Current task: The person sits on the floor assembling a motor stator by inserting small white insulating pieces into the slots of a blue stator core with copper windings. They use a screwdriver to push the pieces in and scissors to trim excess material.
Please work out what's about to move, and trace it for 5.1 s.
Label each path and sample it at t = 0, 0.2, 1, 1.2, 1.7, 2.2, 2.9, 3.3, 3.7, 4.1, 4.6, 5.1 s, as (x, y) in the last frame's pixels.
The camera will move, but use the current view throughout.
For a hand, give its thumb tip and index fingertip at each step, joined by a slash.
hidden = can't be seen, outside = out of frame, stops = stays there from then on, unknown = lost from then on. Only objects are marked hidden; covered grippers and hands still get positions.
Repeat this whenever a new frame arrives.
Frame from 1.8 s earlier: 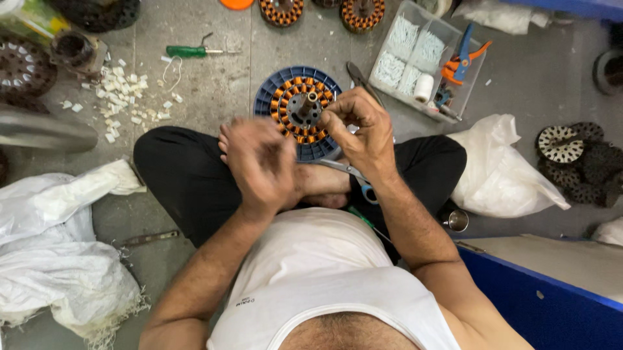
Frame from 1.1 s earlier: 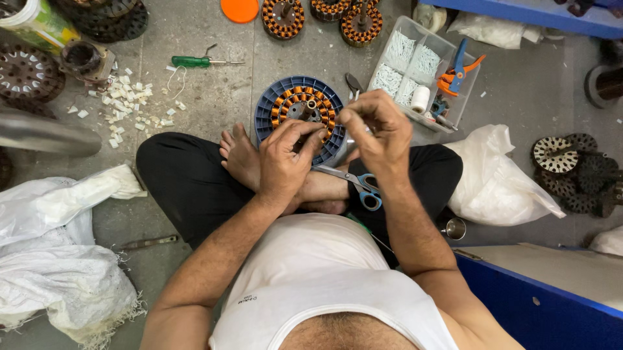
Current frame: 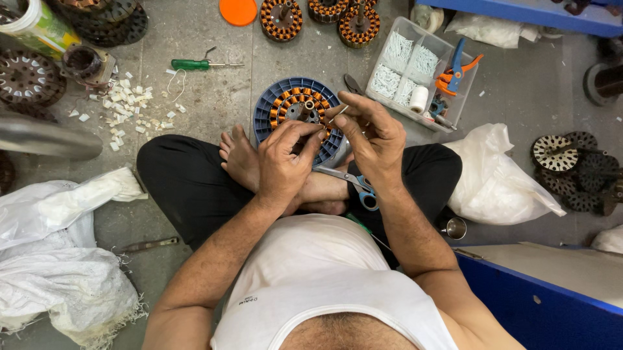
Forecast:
copper-wound motor stator: (303, 116) (303, 116) (303, 116) (303, 116) (303, 116) (303, 116) (296, 111) (288, 113) stops
thin white insulating sleeve: (340, 113) (335, 116) (315, 120) hidden hidden hidden hidden hidden (303, 128) (303, 128) (305, 129) (304, 132)
left hand: (323, 135)/(319, 129) (323, 134)/(319, 128) (312, 135)/(311, 114) (304, 130)/(309, 112) (314, 121)/(313, 114) (313, 121)/(312, 113) (292, 140)/(274, 105) (303, 141)/(295, 128) (301, 135)/(296, 130) (303, 135)/(296, 131) (299, 134)/(299, 126) (304, 133)/(300, 128)
right hand: (339, 120)/(343, 96) (333, 123)/(337, 97) (315, 131)/(334, 83) (314, 130)/(332, 78) (309, 133)/(328, 77) (308, 135)/(323, 80) (318, 136)/(326, 118) (302, 129)/(309, 121) (308, 121)/(314, 117) (308, 120)/(314, 117) (309, 127)/(315, 122) (306, 126)/(314, 123)

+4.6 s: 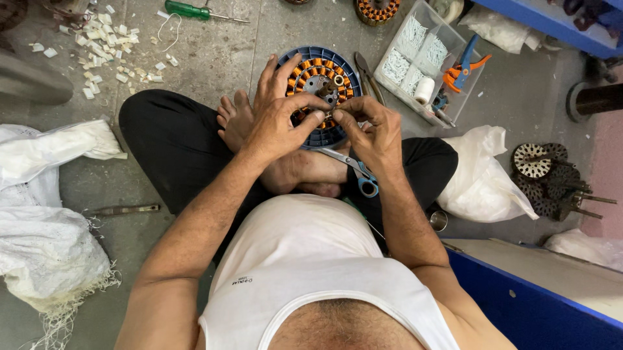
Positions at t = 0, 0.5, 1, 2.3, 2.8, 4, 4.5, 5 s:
left hand: (320, 120)/(321, 111) (325, 119)/(322, 114) (322, 123)/(318, 116) (323, 119)/(319, 115) (321, 118)/(319, 115) (326, 126)/(323, 121) (329, 131)/(327, 124) (330, 132)/(327, 125)
right hand: (335, 113)/(341, 109) (333, 112)/(341, 110) (335, 106)/(341, 104) (336, 108)/(341, 104) (338, 127)/(338, 114) (337, 116)/(341, 127) (348, 138)/(339, 117) (347, 130)/(338, 118)

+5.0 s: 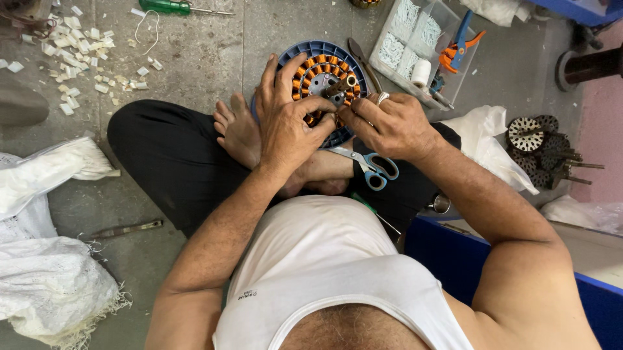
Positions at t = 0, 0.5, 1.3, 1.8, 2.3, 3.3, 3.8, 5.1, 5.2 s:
copper-wound motor stator: (324, 89) (324, 89) (329, 92) (329, 91) (331, 93) (329, 91) (330, 93) (308, 49) (314, 48)
left hand: (333, 122)/(330, 115) (333, 120)/(329, 116) (339, 123)/(333, 117) (337, 124)/(333, 117) (340, 124)/(335, 117) (338, 124)/(333, 116) (336, 120)/(333, 116) (331, 87)/(330, 73) (336, 100)/(334, 70)
right hand: (352, 121)/(343, 109) (349, 110)/(352, 117) (355, 118)/(345, 111) (342, 117)/(349, 117) (360, 121)/(351, 111) (355, 127)/(345, 107) (376, 110)/(383, 102) (438, 177)/(444, 173) (444, 180)/(448, 176)

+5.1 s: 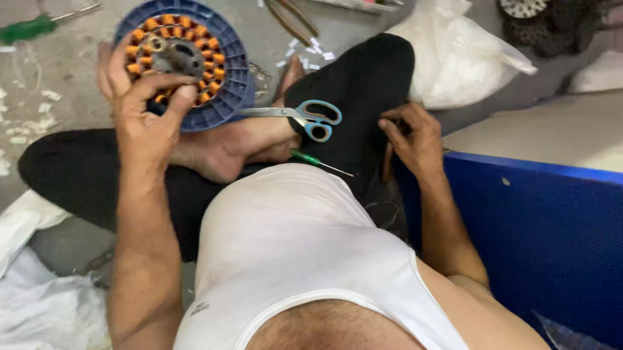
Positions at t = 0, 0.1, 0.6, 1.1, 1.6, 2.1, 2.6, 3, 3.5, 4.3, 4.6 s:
copper-wound motor stator: (175, 62) (178, 59) (191, 57) (213, 57) stops
left hand: (197, 96)/(187, 83) (204, 109)/(182, 80) (232, 102)/(171, 71) (209, 122)/(130, 84) (211, 125)/(184, 96) (213, 121)/(158, 78) (215, 113)/(179, 83) (214, 108)/(178, 78) (203, 117)/(158, 85) (198, 107)/(150, 76) (198, 114)/(154, 83)
right hand: (382, 122)/(387, 115) (394, 120)/(398, 114) (429, 96)/(435, 88) (458, 79)/(459, 68) (437, 217)/(431, 208) (403, 178)/(402, 163) (406, 167)/(406, 165) (411, 168)/(408, 174) (391, 165)/(393, 153) (389, 162)/(394, 159) (386, 159)/(391, 156)

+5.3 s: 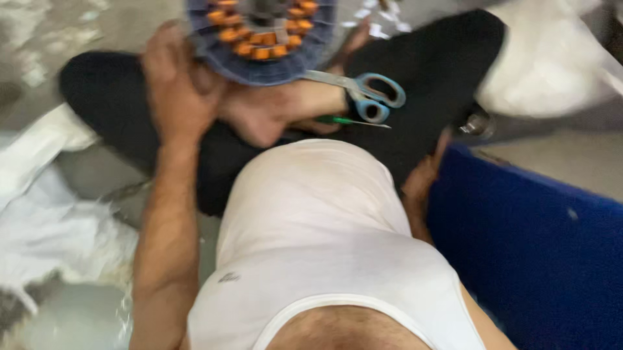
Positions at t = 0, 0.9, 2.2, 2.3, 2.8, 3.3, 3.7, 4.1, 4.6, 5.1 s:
copper-wound motor stator: (261, 15) (261, 15) (261, 15) (261, 15) (261, 15) (261, 15) (261, 15) (261, 15) (261, 29) (259, 24)
small white insulating paper piece: hidden (397, 121) (337, 154) (335, 167) (382, 259) outside outside (375, 151) (294, 52) (284, 50)
left hand: (228, 73)/(181, 26) (360, 141)/(361, 115) (329, 168)/(322, 148) (327, 176)/(319, 160) outside outside outside (271, 107)/(237, 79) (280, 57)/(278, 46) (278, 55)/(274, 43)
right hand: (405, 142)/(412, 137) (404, 128)/(410, 108) (344, 158)/(347, 140) (345, 164)/(348, 148) (479, 293)/(463, 288) (470, 304)/(458, 293) outside (408, 159)/(411, 151) (314, 61)/(324, 56) (294, 57)/(306, 49)

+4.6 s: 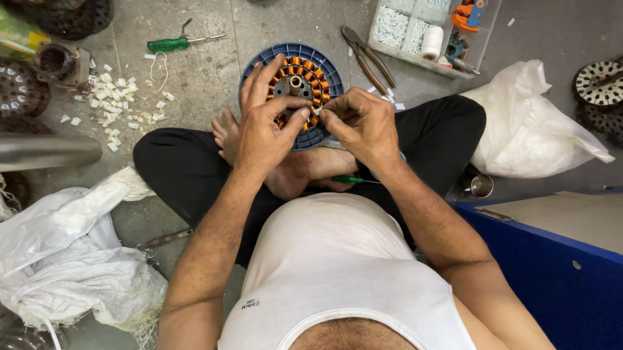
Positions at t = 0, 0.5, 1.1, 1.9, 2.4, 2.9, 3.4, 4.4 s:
copper-wound motor stator: (294, 93) (293, 90) (291, 90) (289, 91) (290, 91) (292, 81) (318, 61) (294, 66)
small white insulating paper piece: (317, 112) (310, 110) hidden hidden hidden (304, 92) stops
left hand: (306, 115)/(306, 106) (305, 113)/(303, 104) (304, 113)/(302, 104) (304, 110)/(301, 104) (303, 111)/(301, 105) (299, 106)/(297, 93) (310, 81)/(302, 66) (293, 83)/(290, 75)
right hand: (333, 119)/(341, 116) (318, 115)/(327, 110) (311, 115)/(318, 108) (305, 126)/(304, 112) (316, 131)/(308, 114) (446, 185)/(450, 179) (427, 217)/(432, 198) (434, 199)/(447, 178)

